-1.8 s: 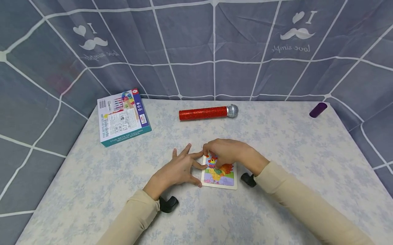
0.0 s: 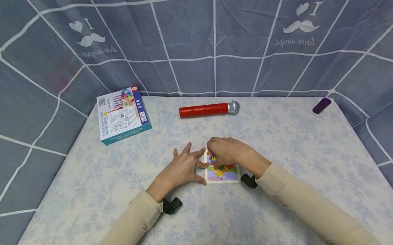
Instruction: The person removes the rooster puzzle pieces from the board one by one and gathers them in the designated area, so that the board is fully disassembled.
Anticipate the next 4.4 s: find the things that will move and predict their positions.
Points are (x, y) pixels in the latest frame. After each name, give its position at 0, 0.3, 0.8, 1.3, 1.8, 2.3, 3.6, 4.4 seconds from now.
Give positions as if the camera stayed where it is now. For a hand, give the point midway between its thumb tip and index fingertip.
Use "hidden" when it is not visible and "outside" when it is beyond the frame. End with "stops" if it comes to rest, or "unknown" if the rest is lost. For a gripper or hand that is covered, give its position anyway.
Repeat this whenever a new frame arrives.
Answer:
rooster head puzzle piece: (211, 157) (211, 157) (211, 157) (211, 157) (212, 156) (212, 155) (213, 151) (250, 153)
right hand: (212, 163) (212, 164) (210, 161) (210, 162) (212, 162) (209, 155) (212, 150) (248, 149)

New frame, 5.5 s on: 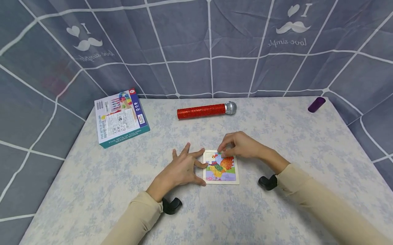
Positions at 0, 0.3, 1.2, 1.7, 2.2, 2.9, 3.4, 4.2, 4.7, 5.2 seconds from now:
blue and green puzzle piece: (219, 158) (219, 158) (220, 156) (223, 156) (223, 153) (254, 153) (261, 151) stops
right hand: (219, 154) (214, 159) (218, 155) (221, 156) (224, 152) (255, 149) (261, 148) (260, 142) (226, 155) (224, 155)

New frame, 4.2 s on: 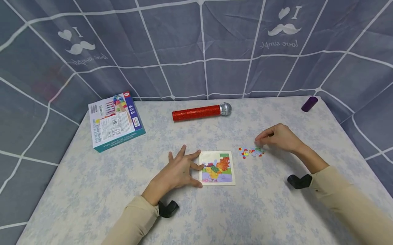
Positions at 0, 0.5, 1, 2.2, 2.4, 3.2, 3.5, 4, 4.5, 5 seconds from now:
orange rooster tail puzzle piece: (225, 159) (225, 159) (225, 159) (225, 158) (226, 158) (265, 153) (272, 153) stops
right hand: (254, 143) (222, 156) (220, 156) (223, 155) (223, 154) (261, 147) (268, 147) (268, 148) (263, 144) (212, 162)

